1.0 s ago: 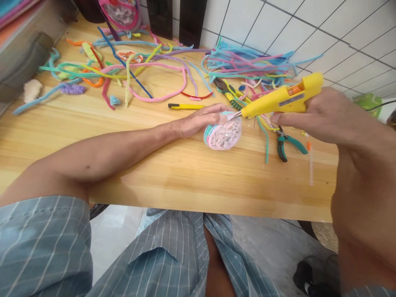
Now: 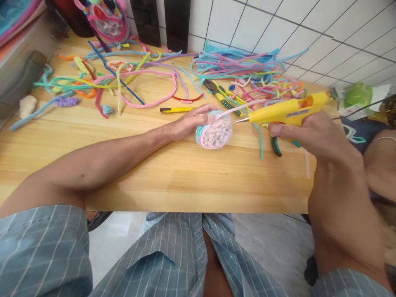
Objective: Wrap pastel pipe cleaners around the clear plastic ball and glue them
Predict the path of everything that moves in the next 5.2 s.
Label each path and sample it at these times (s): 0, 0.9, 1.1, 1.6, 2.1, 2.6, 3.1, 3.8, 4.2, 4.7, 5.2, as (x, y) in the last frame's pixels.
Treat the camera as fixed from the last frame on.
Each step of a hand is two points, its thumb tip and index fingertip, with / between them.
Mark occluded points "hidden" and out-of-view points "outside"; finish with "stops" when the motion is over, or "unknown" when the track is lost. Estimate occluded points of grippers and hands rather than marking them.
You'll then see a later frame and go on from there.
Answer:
yellow hot glue gun: (297, 114) (336, 140) (336, 141) stops
left hand: (213, 121)/(219, 117) (210, 122)/(215, 115) (216, 131)/(218, 117) (221, 147)/(227, 121) (220, 145)/(226, 122) (220, 145)/(225, 122) (222, 144)/(224, 120) (221, 145)/(225, 121) (221, 146)/(227, 123) (221, 148)/(227, 124) (223, 144)/(224, 125)

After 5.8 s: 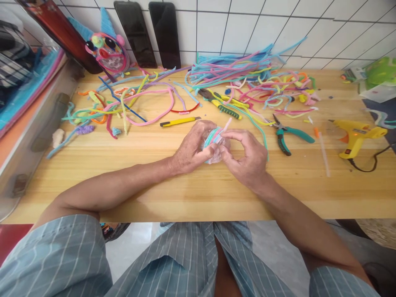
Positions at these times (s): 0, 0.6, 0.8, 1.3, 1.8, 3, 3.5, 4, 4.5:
plastic ball wrapped in pastel pipe cleaners: (214, 144) (214, 144) (213, 140) (209, 145) (210, 148) (220, 140) (213, 143) (205, 137) (203, 129)
left hand: (217, 148)/(218, 131) (217, 146)/(216, 131) (217, 148)/(216, 125) (215, 147)/(218, 129) (216, 151)/(218, 127) (221, 147)/(223, 129) (215, 149)/(218, 127) (207, 139)/(210, 120) (204, 129)/(203, 114)
right hand: (222, 146)/(220, 137) (221, 146)/(220, 138) (220, 147)/(219, 138) (219, 149)/(216, 140) (218, 153)/(214, 140) (220, 151)/(219, 138) (215, 153)/(212, 137) (211, 156)/(212, 129) (202, 155)/(205, 125)

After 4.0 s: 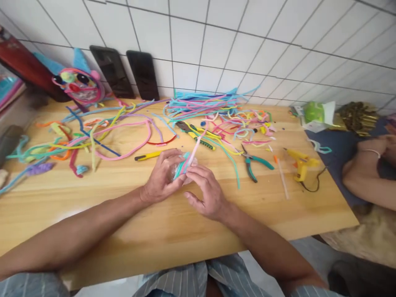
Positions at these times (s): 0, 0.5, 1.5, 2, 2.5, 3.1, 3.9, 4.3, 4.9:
yellow hot glue gun: (303, 163) (303, 163) (303, 163) (303, 163) (303, 163) (303, 163) (303, 163) (301, 160) (333, 152)
plastic ball wrapped in pastel pipe cleaners: (183, 169) (181, 161) stops
translucent glue stick: (283, 179) (283, 179) (279, 171) (340, 177) (381, 211) outside (356, 186) (305, 168) (341, 176)
left hand: (183, 174)/(184, 159) (179, 165)/(178, 152) (175, 182)/(168, 151) (204, 219)/(213, 216) (220, 231)/(224, 232) (290, 217)/(290, 216) unknown
right hand: (187, 193)/(185, 173) (178, 190)/(179, 166) (282, 180)/(281, 179) (322, 182)/(318, 180) (349, 189)/(329, 183) (388, 216)/(364, 202) (336, 183)/(324, 183) (297, 169)/(300, 165) (311, 170)/(311, 169)

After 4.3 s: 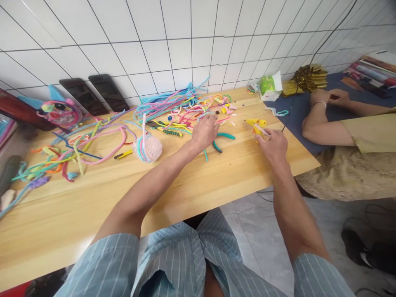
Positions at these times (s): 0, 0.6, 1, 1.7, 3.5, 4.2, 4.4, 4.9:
yellow hot glue gun: (257, 125) (259, 107) (214, 107) (199, 100) (186, 104) (199, 104) (202, 106) (201, 109)
translucent glue stick: (263, 131) (273, 125) (234, 125) (299, 118) (250, 87) (224, 144) (226, 147) (236, 162)
left hand: (216, 125)/(218, 121) (226, 148)/(228, 148) (230, 124)/(220, 110) (214, 114)/(203, 105) (203, 110)/(195, 112) (226, 122)/(211, 114) (229, 128)/(213, 116) (226, 124)/(216, 118)
right hand: (258, 134)/(261, 131) (254, 127)/(257, 127) (212, 128)/(221, 129) (299, 99)/(257, 116) (228, 103)/(227, 121) (220, 154)/(228, 165) (223, 157)/(221, 160) (237, 163)/(233, 151)

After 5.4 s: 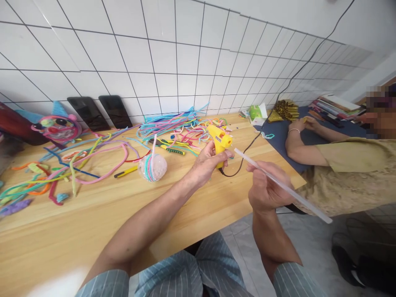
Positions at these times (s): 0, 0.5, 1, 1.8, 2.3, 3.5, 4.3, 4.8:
yellow hot glue gun: (220, 139) (221, 140) (223, 142) (233, 147) (236, 151) (225, 150) (234, 151) (242, 152)
translucent glue stick: (278, 182) (271, 173) (269, 174) (289, 172) (291, 171) (272, 180) (280, 182) (279, 192)
left hand: (240, 154)/(225, 147) (239, 154)/(227, 148) (242, 156)/(227, 151) (245, 159)/(236, 156) (247, 162)/(237, 161) (235, 163)/(228, 159) (238, 167)/(231, 159) (242, 170)/(227, 144)
right hand: (252, 171)/(254, 164) (244, 163)/(248, 153) (243, 161)/(243, 154) (255, 157)/(254, 156) (264, 163)/(263, 163) (245, 167)/(253, 159) (256, 167)/(255, 170) (242, 164)/(251, 158)

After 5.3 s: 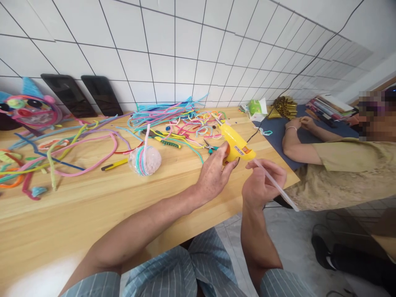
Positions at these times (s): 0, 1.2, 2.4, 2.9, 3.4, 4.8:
translucent glue stick: (275, 184) (281, 182) (290, 184) (282, 186) (293, 187) (283, 190)
right hand: (254, 167)/(262, 163) (265, 166)/(262, 166) (263, 165)/(259, 169) (262, 166)/(261, 165) (263, 168)/(263, 168) (256, 168)/(257, 168)

